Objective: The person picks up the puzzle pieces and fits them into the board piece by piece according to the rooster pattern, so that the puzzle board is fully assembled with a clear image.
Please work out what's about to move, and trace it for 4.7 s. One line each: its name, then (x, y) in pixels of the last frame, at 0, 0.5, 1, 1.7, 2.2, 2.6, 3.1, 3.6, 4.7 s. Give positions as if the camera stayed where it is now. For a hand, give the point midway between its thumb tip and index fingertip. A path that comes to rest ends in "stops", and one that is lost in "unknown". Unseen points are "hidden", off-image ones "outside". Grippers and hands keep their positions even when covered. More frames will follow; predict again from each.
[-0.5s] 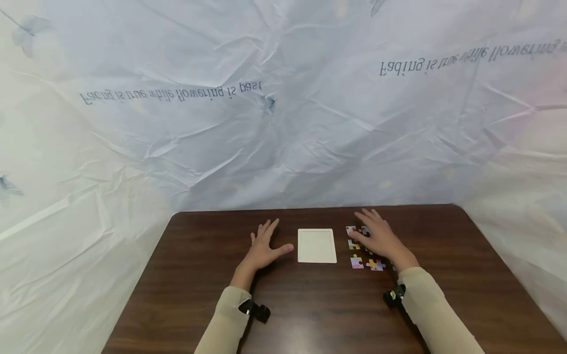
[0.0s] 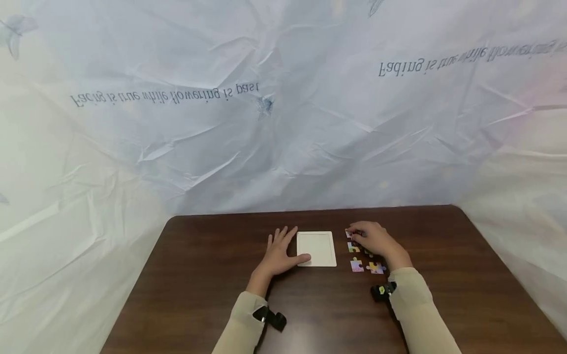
lilac and yellow corner puzzle piece: (350, 233) (349, 232) (349, 231) (346, 231) (342, 232) (334, 233) (324, 232) (310, 234) (303, 235)
right hand: (352, 234) (350, 234) (349, 234) (346, 234) (343, 235) (334, 232) (322, 234) (309, 237) (302, 242)

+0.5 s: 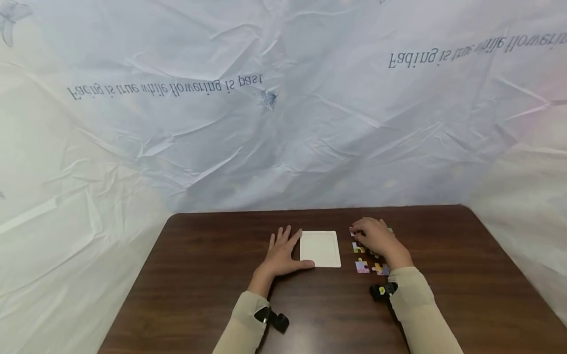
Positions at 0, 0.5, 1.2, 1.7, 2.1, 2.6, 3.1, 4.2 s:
lilac and yellow corner puzzle piece: (354, 232) (354, 231) (352, 231) (347, 232) (339, 232) (328, 232) (313, 234) (307, 235)
right hand: (355, 234) (354, 234) (351, 234) (348, 235) (339, 232) (327, 233) (312, 237) (306, 241)

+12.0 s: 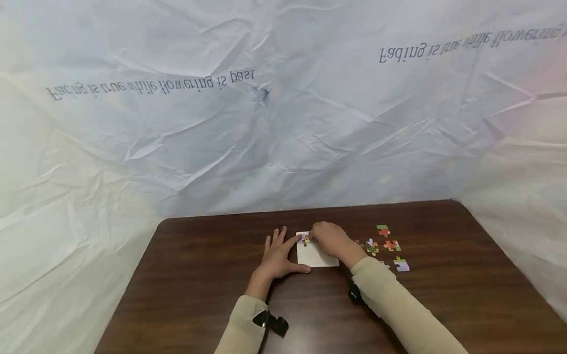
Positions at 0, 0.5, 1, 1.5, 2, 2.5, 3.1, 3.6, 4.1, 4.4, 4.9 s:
right hand: (314, 242) (313, 243) (310, 236) (347, 221) (385, 230) stops

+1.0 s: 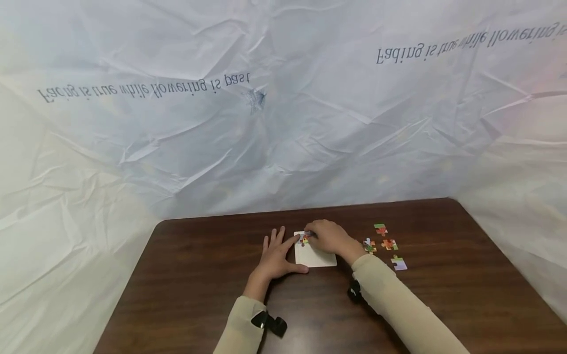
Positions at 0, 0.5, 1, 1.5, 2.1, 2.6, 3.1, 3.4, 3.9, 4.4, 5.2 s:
right hand: (309, 239) (347, 223) (384, 231) (383, 235) (384, 236) (384, 234) (385, 234) (384, 234) (384, 233) (384, 232) (373, 232)

